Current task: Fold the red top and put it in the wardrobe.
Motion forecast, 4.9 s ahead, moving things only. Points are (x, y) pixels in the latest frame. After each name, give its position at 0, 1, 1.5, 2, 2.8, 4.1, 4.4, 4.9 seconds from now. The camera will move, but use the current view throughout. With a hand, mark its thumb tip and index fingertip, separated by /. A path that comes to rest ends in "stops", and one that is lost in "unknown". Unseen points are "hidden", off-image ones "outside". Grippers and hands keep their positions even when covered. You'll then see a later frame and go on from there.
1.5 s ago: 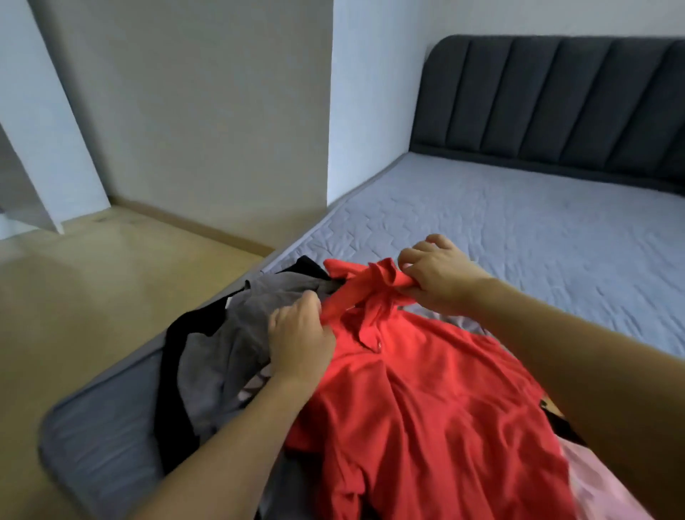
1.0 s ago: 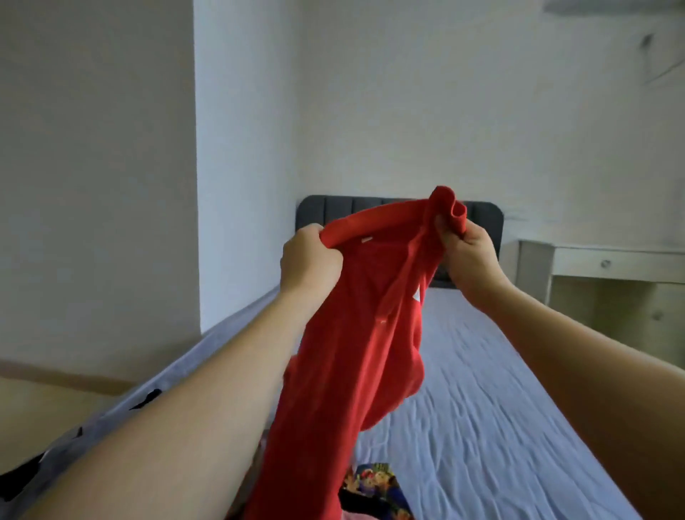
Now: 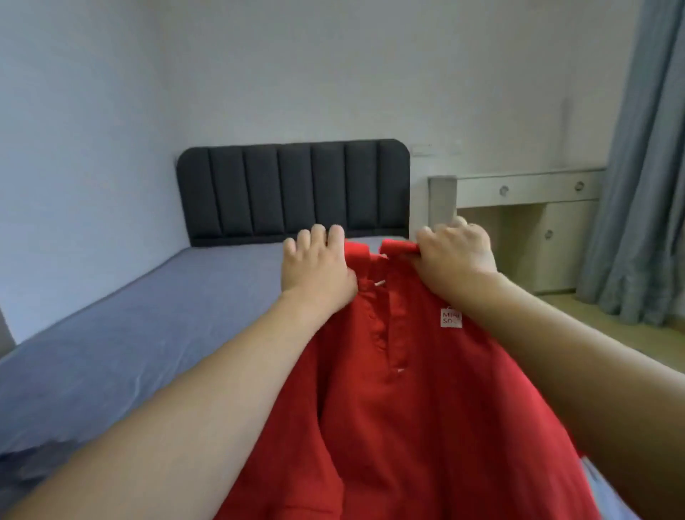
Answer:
red polo shirt: (401, 440) outside outside outside outside outside outside outside
left hand: (346, 266)/(334, 236) (285, 437)/(271, 434) (239, 458)/(219, 456) (295, 409)/(269, 400) (356, 482)/(329, 447) outside outside (364, 414)/(341, 390)
right hand: (404, 248)/(423, 241) (507, 429)/(507, 430) (551, 433)/(546, 444) (471, 405)/(481, 407) (439, 466)/(461, 436) outside outside (415, 412)/(414, 379)

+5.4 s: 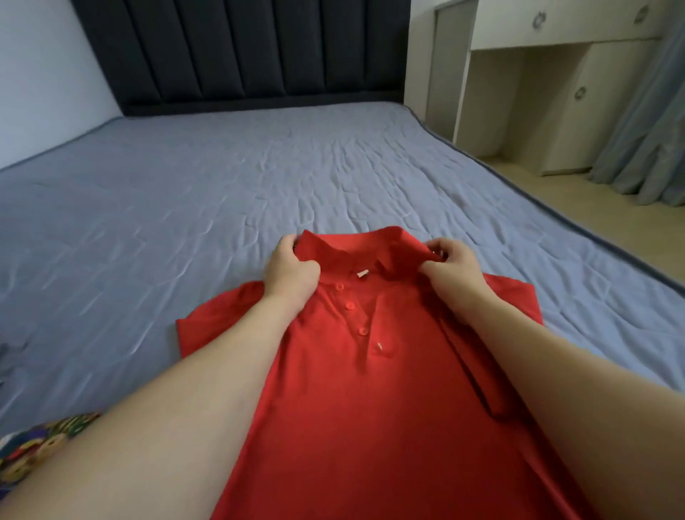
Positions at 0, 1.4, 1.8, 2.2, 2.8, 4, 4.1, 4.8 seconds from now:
red polo shirt: (380, 429) (342, 492) (362, 478) (376, 505) outside (403, 410) (401, 404) (362, 412)
left hand: (313, 262)/(313, 242) (239, 330)/(218, 325) (302, 315)/(285, 305) (302, 341)/(274, 309) unknown
right hand: (422, 269)/(410, 251) (337, 356)/(325, 313) (369, 328)/(368, 290) (376, 358)/(398, 313) outside (564, 277)/(558, 279) (550, 273)/(544, 275) (298, 312)/(310, 281)

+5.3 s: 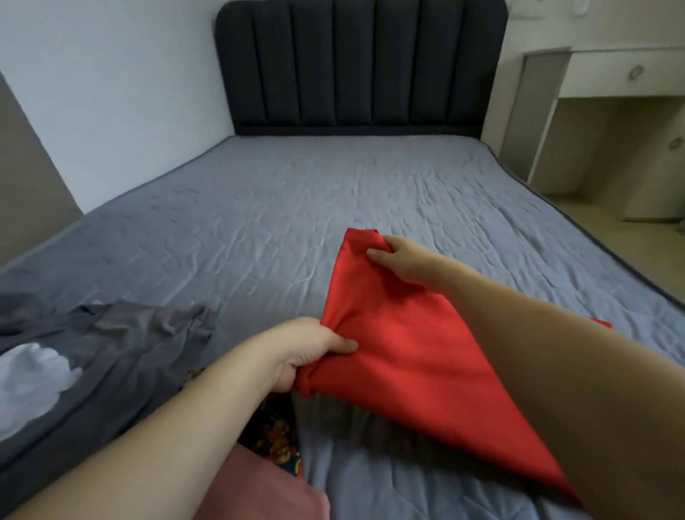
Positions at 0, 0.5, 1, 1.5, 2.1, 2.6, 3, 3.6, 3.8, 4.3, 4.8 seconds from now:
red polo shirt: (428, 370) (503, 185) outside (662, 216) outside outside outside outside outside outside outside
left hand: (359, 355)/(359, 353) outside/(559, 21) unknown
right hand: (367, 252)/(368, 255) outside outside outside outside outside (489, 385)/(490, 356) (490, 352)/(488, 356) (549, 340)/(534, 338) (572, 436)/(596, 408) outside

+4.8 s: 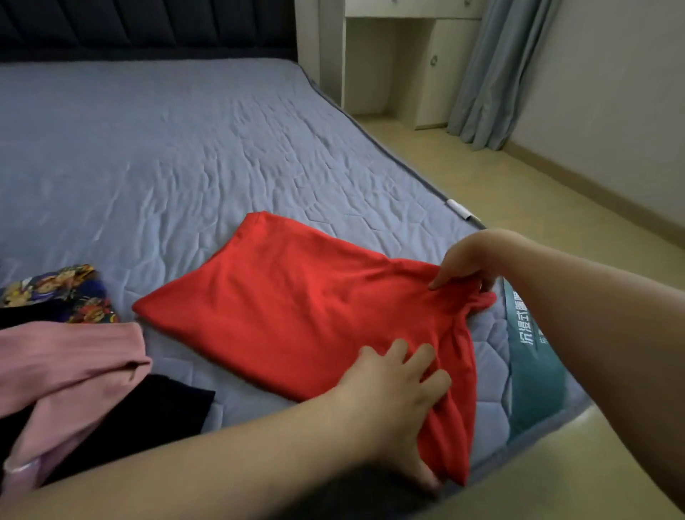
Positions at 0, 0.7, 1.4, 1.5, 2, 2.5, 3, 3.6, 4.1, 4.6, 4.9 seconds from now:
red polo shirt: (332, 316) (266, 290) (260, 296) (259, 295) (263, 299) (197, 191) hidden hidden hidden hidden hidden
left hand: (436, 480)/(436, 372) (176, 302)/(176, 309) (182, 280)/(168, 303) (172, 269)/(165, 289) (205, 273)/(182, 292) (143, 159)/(130, 205) unknown
right hand: (430, 291)/(450, 288) (290, 197)/(296, 205) (265, 221)/(291, 223) (271, 214)/(293, 217) (262, 223)/(302, 228) (233, 117)/(223, 104) unknown

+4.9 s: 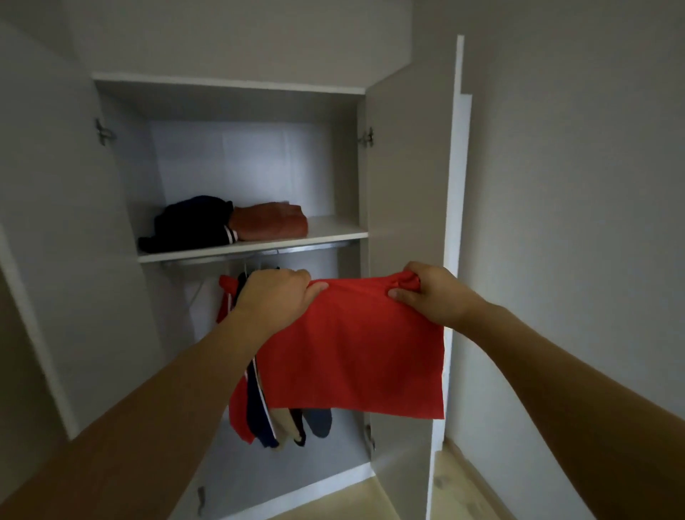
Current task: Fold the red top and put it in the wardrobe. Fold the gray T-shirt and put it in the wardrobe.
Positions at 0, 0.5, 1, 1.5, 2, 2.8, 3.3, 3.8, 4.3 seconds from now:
red polo shirt: (353, 345) (291, 215) (264, 165) (266, 214) (270, 215) (260, 195) hidden hidden hidden
left hand: (326, 281)/(298, 285) (256, 182)/(249, 187) (235, 143)/(234, 134) (247, 203)/(243, 200) (247, 214)/(246, 211) (314, 186)/(314, 177) (411, 234)/(421, 212) (655, 368)/outside unknown
right hand: (388, 288)/(398, 284) (319, 181)/(322, 185) (285, 138)/(286, 139) (278, 202)/(284, 201) (279, 206)/(286, 206) (337, 190)/(347, 181) (438, 243)/(459, 229) outside unknown

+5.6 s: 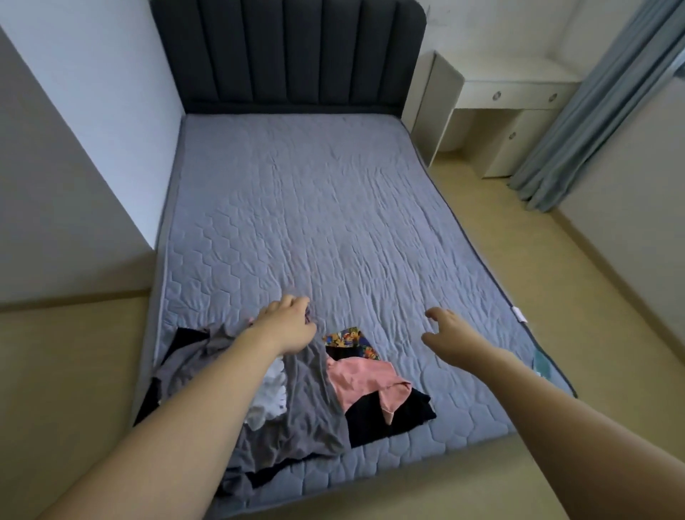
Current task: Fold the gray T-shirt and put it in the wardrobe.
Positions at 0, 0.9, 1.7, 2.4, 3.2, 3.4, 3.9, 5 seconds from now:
gray printed T-shirt: (278, 402) (253, 396) (304, 387) (285, 391) (312, 388) (342, 381) (440, 342) (396, 315)
left hand: (314, 320)/(305, 302) (328, 417)/(307, 400) (288, 406)/(288, 413) (220, 405)/(190, 416) (243, 380)/(238, 381) (311, 352)/(302, 350) (421, 284)/(411, 279) (390, 272)/(379, 262)
right hand: (423, 332)/(428, 309) (310, 368)/(316, 351) (374, 362)/(374, 353) (237, 362)/(223, 341) (328, 315)/(331, 310) (405, 301)/(401, 303) (513, 279)/(517, 276) (426, 272)/(433, 262)

